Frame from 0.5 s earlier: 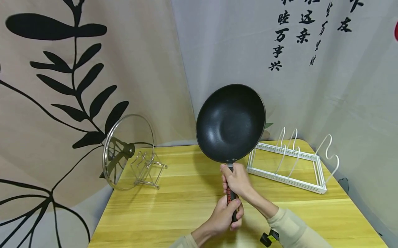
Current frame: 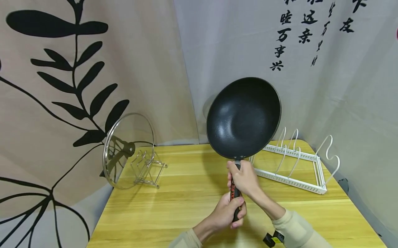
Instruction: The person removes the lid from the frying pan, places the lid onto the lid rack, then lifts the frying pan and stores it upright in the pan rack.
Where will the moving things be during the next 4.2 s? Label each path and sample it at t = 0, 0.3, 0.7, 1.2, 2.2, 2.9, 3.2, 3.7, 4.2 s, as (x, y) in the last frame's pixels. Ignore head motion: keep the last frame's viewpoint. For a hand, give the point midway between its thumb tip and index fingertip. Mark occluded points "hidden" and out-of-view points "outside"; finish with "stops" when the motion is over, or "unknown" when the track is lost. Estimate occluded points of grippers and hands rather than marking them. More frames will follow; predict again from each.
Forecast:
black frying pan: (243, 120) (250, 119) (259, 118) (267, 117) (278, 115) (286, 114) (287, 114) (291, 113) (293, 115)
left hand: (240, 203) (244, 202) (248, 205) (253, 205) (261, 205) (260, 204) (262, 203) (263, 201) (264, 201)
right hand: (224, 166) (229, 165) (235, 165) (242, 168) (253, 167) (256, 167) (259, 167) (263, 166) (265, 167)

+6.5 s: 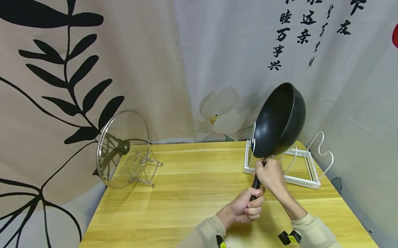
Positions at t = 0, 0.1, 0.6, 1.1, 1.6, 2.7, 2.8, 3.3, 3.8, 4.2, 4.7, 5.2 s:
black frying pan: (279, 123) (278, 123) (276, 125) (274, 128) (272, 131) (268, 136) stops
left hand: (254, 195) (254, 195) (253, 195) (253, 196) (253, 198) (252, 201) (251, 201) (251, 203) (250, 203) (252, 202) stops
right hand: (253, 168) (253, 168) (252, 169) (252, 170) (251, 173) (250, 177) stops

